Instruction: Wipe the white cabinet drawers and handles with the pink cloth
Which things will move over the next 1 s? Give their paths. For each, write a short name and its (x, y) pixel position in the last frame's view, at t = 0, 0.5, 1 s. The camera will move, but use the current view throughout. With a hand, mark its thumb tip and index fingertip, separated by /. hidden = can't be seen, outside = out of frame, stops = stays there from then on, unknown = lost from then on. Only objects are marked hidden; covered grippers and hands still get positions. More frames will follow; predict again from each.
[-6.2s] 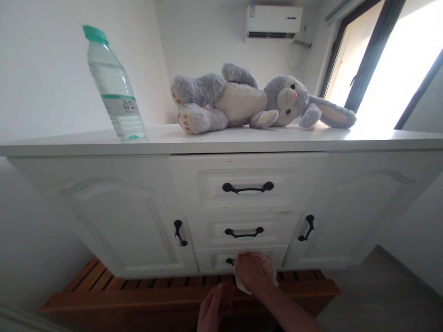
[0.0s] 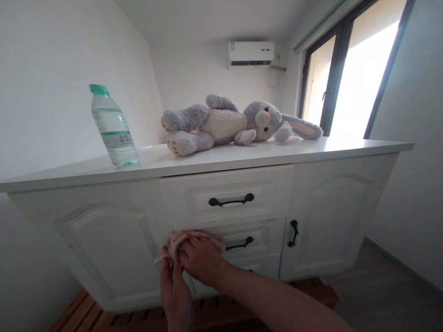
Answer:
pink cloth: (184, 244) (282, 226) (227, 259)
left hand: (175, 259)/(175, 250) (284, 242)/(278, 227) (226, 268)/(224, 257)
right hand: (182, 259)/(179, 250) (281, 241)/(273, 232) (225, 273)/(221, 266)

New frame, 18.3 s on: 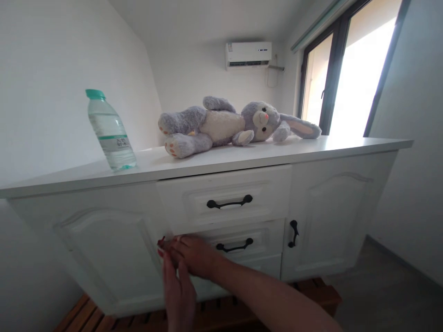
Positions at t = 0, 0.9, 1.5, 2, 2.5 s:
pink cloth: (166, 245) (255, 258) (187, 249) (249, 249) (196, 263)
left hand: (183, 264)/(168, 251) (262, 277)/(260, 262) (203, 274)/(196, 253) unknown

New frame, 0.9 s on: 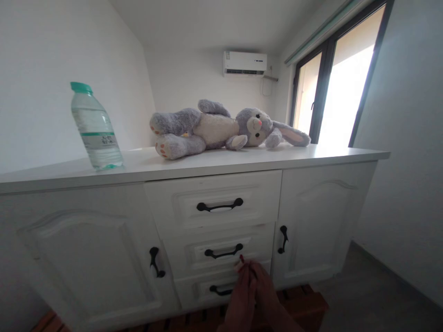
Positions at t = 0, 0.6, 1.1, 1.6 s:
pink cloth: (244, 265) (171, 256) (238, 255) (180, 272)
left hand: (250, 284)/(248, 269) (187, 283)/(182, 261) unknown
right hand: (249, 275)/(242, 270) (185, 259)/(181, 251) (257, 258)/(250, 246) (204, 275)/(198, 261)

